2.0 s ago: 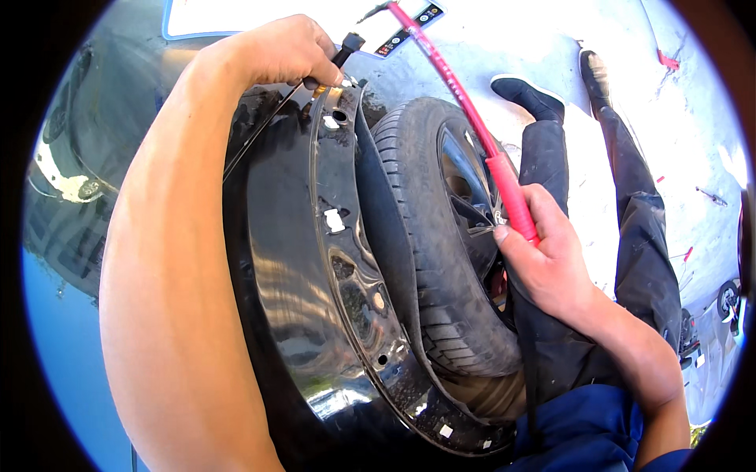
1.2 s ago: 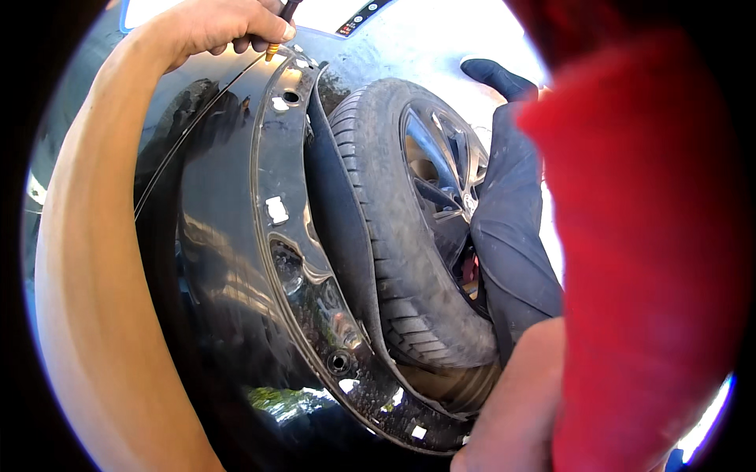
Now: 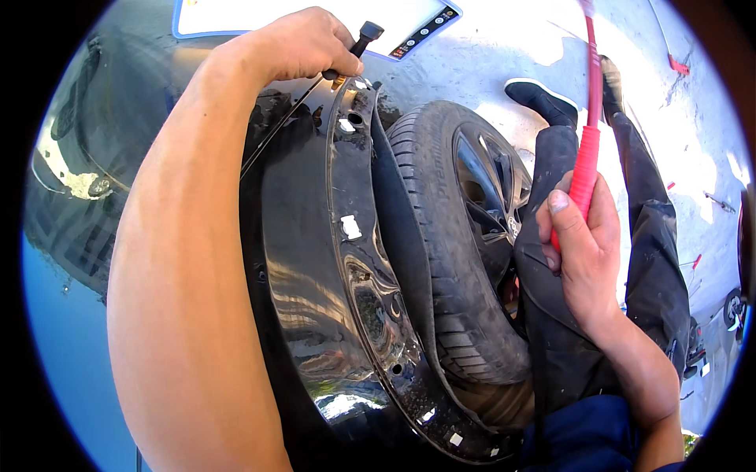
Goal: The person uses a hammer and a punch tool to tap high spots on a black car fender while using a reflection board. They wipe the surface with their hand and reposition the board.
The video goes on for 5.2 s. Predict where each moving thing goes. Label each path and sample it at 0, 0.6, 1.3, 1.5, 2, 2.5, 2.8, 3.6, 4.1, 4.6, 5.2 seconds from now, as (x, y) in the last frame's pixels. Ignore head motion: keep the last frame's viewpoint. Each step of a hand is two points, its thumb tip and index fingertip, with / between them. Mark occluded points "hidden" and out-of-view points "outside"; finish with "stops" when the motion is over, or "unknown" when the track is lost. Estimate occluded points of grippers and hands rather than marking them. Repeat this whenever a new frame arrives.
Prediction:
red-handled hammer: (591, 130) (541, 138) (545, 129) (556, 135) (552, 113) (538, 142) (578, 124) (513, 144) (582, 106) (557, 140) (598, 126)
right hand: (546, 207)/(551, 204) (539, 210)/(546, 206) (542, 196)/(544, 191) (534, 206)/(539, 198) (540, 188)/(542, 186) (521, 208)/(527, 200) (535, 192)/(539, 188) (528, 201)/(535, 191) (551, 173)/(553, 175) (536, 203)/(543, 199) (548, 192)/(551, 194)

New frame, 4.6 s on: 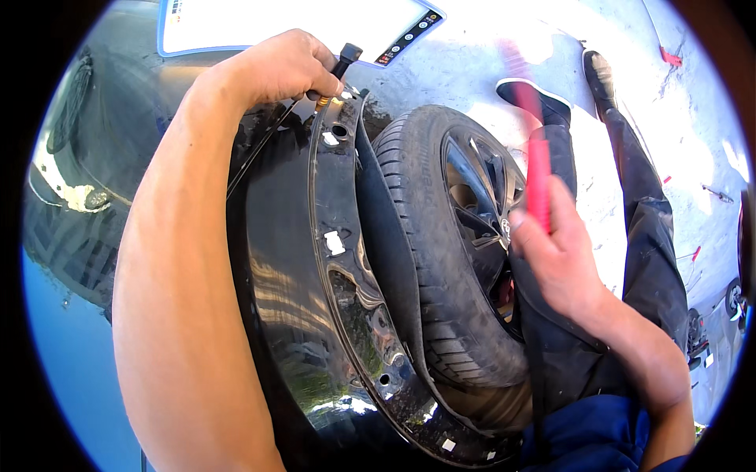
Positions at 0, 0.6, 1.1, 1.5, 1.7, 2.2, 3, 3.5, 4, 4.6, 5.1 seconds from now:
red-handled hammer: (537, 143) (579, 126) (504, 151) (503, 144) (558, 122) (512, 137) (555, 107) (494, 145) (549, 108) (541, 113) (498, 162)
black punch tool with brass tip: (338, 71) (337, 69) (332, 67) (328, 69) (334, 68) (329, 66) (330, 61) (327, 65) (325, 58) (332, 58) (336, 74)
left hand: (337, 85)/(325, 87) (338, 89)/(325, 90) (333, 84)/(319, 85) (331, 85)/(316, 88) (332, 84)/(319, 85) (328, 82)/(317, 81) (334, 78)/(318, 78) (328, 77)/(314, 77) (329, 74)/(315, 74) (335, 75)/(324, 71) (337, 85)/(327, 85)
right hand: (517, 209)/(525, 203) (529, 197)/(533, 199) (521, 201)/(525, 192) (518, 201)/(527, 195) (522, 195)/(528, 189) (516, 195)/(523, 193) (524, 173)/(526, 171) (509, 193)/(515, 186) (515, 181)/(521, 178) (518, 187)/(522, 184) (516, 206)/(520, 194)

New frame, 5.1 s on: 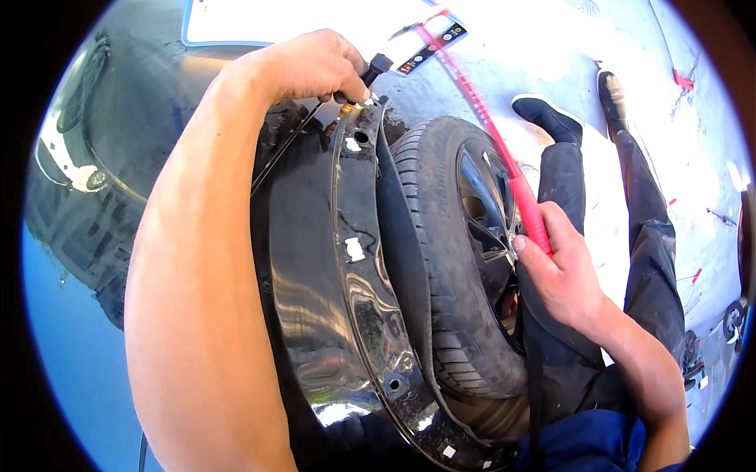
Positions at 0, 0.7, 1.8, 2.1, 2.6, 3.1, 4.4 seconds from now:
red-handled hammer: (517, 181) (528, 188) (562, 155) (558, 158) (587, 168) (560, 155) (543, 157)
black punch tool with brass tip: (366, 80) (366, 80) (358, 76) (360, 76) (367, 79) (361, 73) (359, 67)
right hand: (532, 224)/(536, 213) (537, 232)/(540, 228) (555, 219)/(557, 214) (552, 222)/(556, 217) (552, 222)/(555, 218) (553, 218)/(555, 212) (544, 219)/(548, 211)

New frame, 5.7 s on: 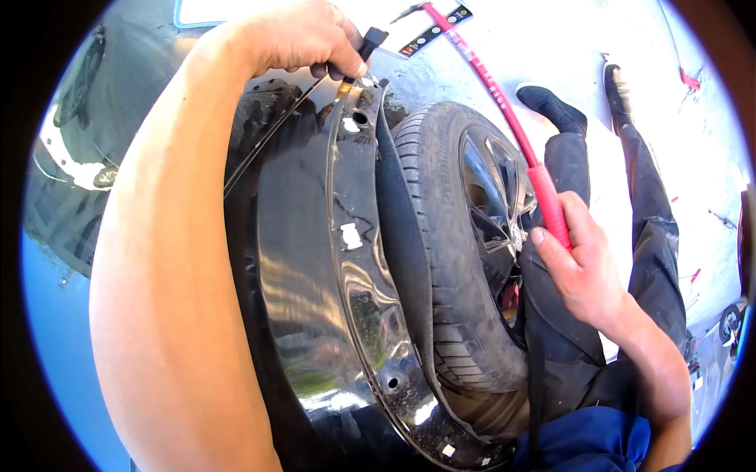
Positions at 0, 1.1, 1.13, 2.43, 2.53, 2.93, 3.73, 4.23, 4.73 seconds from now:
red-handled hammer: (537, 169) (590, 135) (611, 133) (570, 139) (609, 143) (580, 153) (537, 149) (605, 134) (543, 158)
right hand: (554, 214)/(556, 207) (564, 204)/(565, 202) (570, 199)/(569, 197) (558, 203)/(560, 202) (562, 201)/(562, 200) (546, 208)/(547, 201) (543, 203)/(547, 190) (565, 188)/(564, 185) (548, 213)/(553, 206)

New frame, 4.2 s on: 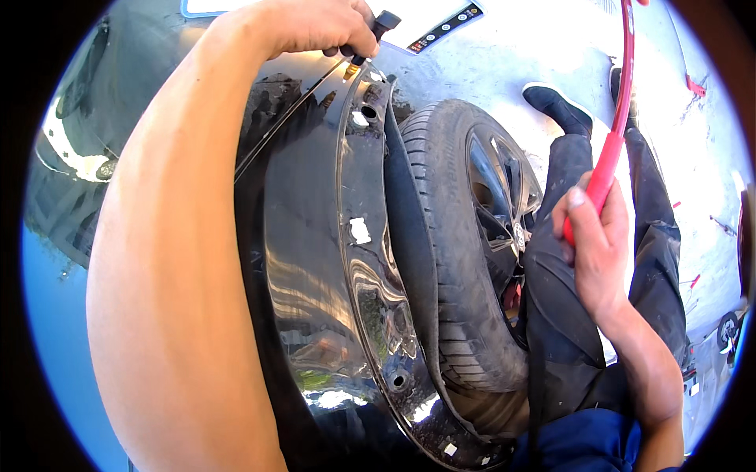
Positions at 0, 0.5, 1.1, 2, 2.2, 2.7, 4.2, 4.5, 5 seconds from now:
red-handled hammer: (615, 138) (553, 160) (587, 154) (618, 133) (551, 156) (597, 132) (629, 142) (634, 128) (557, 156)
left hand: (368, 62)/(358, 58) (377, 63)/(363, 60) (378, 69)/(364, 68) (373, 61)/(358, 59) (373, 58)/(359, 57) (361, 65)/(359, 62) (381, 62)/(374, 61) (376, 59)/(372, 59) (379, 57)/(375, 55)
right hand: (574, 191)/(573, 187) (557, 215)/(561, 209) (563, 216)/(568, 210) (586, 183)/(584, 188) (557, 213)/(560, 201) (569, 193)/(568, 193) (582, 196)/(584, 192) (592, 182)/(592, 182) (557, 211)/(564, 207)

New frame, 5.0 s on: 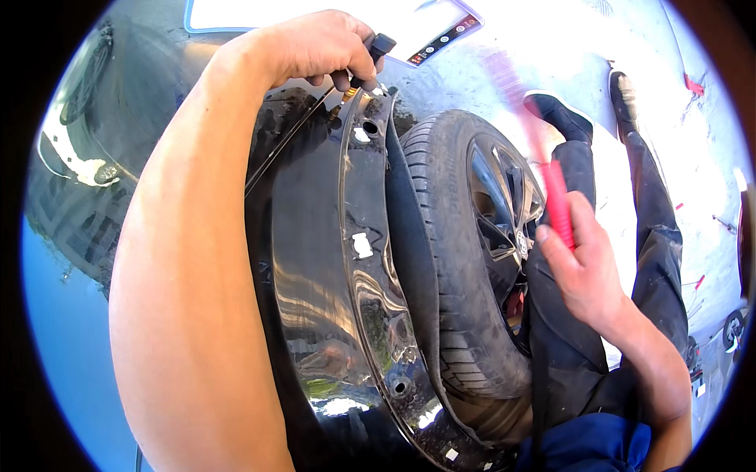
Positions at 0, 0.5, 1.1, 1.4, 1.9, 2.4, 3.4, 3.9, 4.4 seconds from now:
red-handled hammer: (552, 165) (596, 131) (558, 148) (549, 153) (619, 139) (549, 151) (546, 157) (613, 130) (545, 159)
right hand: (552, 219)/(559, 214) (573, 190)/(574, 191) (554, 208)/(559, 201) (550, 209)/(557, 203) (572, 196)/(574, 196) (545, 213)/(554, 205) (545, 215)/(551, 206) (573, 183)/(572, 181) (550, 215)/(553, 196)

